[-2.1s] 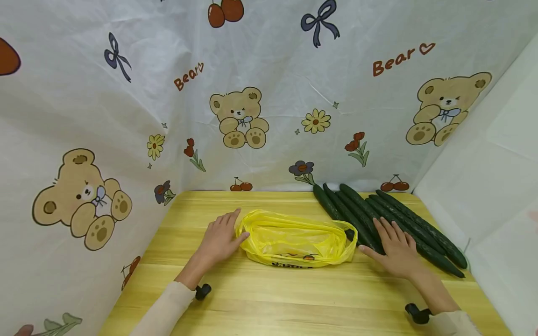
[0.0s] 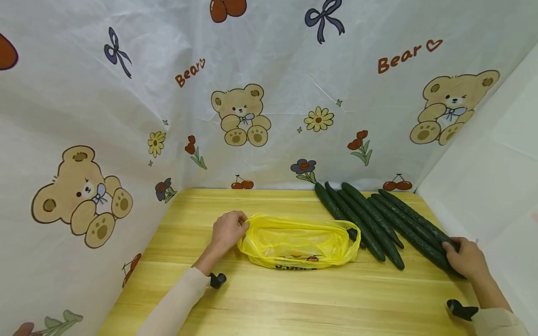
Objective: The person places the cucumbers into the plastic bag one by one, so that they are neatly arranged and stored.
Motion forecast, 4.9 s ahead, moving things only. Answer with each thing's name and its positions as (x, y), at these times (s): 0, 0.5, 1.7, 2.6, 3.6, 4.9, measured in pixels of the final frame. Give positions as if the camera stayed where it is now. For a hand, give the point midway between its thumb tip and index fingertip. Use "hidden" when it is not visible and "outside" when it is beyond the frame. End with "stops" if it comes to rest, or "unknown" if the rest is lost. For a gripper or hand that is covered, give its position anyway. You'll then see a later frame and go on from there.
long green cucumber: (425, 223) (425, 218) (421, 208) (390, 209) (336, 220) (298, 230)
left hand: (251, 224) (250, 222) (252, 223) (253, 222) (254, 221) (257, 213)
right hand: (456, 240) (461, 234) (459, 225) (421, 218) (371, 224) (331, 231)

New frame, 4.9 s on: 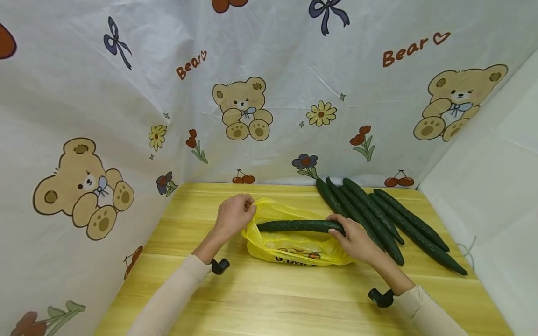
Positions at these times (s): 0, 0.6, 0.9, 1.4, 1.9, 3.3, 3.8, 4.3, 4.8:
right hand: (332, 226) (331, 219) (320, 223) (328, 225) (329, 226) (384, 223) (432, 224) (438, 233) (438, 231)

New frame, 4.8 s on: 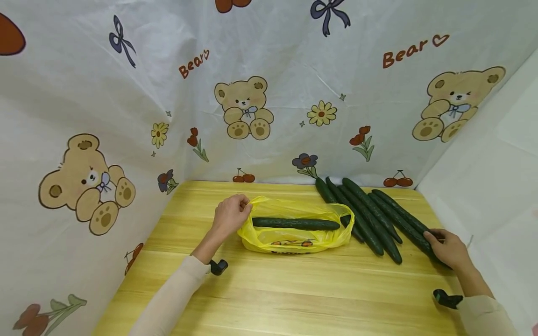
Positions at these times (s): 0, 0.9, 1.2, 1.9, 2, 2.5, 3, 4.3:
green cucumber: (409, 217) (408, 210) (410, 209) (410, 206) (408, 206) (401, 206) (391, 208) (331, 212)
right hand: (436, 231) (441, 222) (443, 220) (442, 218) (439, 217) (430, 218) (419, 217) (359, 212)

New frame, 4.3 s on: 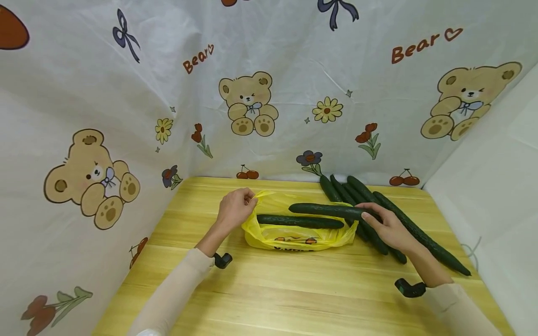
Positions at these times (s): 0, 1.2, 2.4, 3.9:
green cucumber: (335, 211) (286, 209) (289, 211) (290, 210)
right hand: (363, 211) (310, 205) (318, 211) (438, 239)

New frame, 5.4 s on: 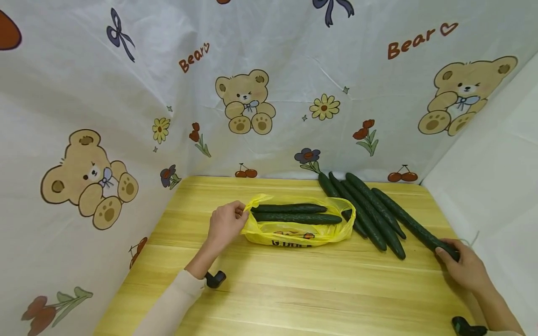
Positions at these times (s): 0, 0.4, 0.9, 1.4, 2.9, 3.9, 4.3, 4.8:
long green cucumber: (414, 227) (416, 221) (417, 219) (421, 218) (376, 215) (330, 220) (312, 223) (297, 221)
right hand: (447, 242) (452, 238) (454, 234) (456, 232) (415, 224) (362, 219) (343, 221) (323, 219)

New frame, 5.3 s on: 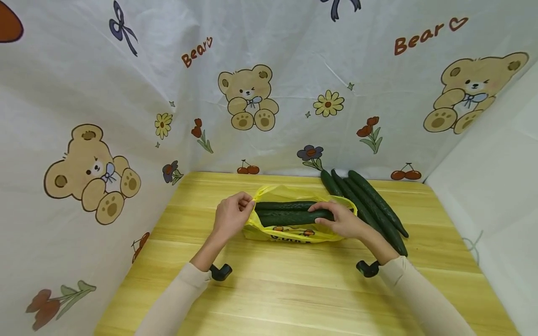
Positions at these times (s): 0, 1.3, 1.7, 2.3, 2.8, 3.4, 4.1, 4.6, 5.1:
curved green cucumber: (379, 200) (379, 200) (379, 200) (379, 200) (379, 199) (379, 197) (387, 197) (397, 202) (400, 202)
left hand: (257, 203) (258, 204) (258, 204) (257, 204) (257, 206) (258, 224) (253, 213) stops
right hand: (317, 217) (358, 208) (393, 209) (396, 211) (396, 211) (400, 209) (411, 207) (420, 211) (425, 212)

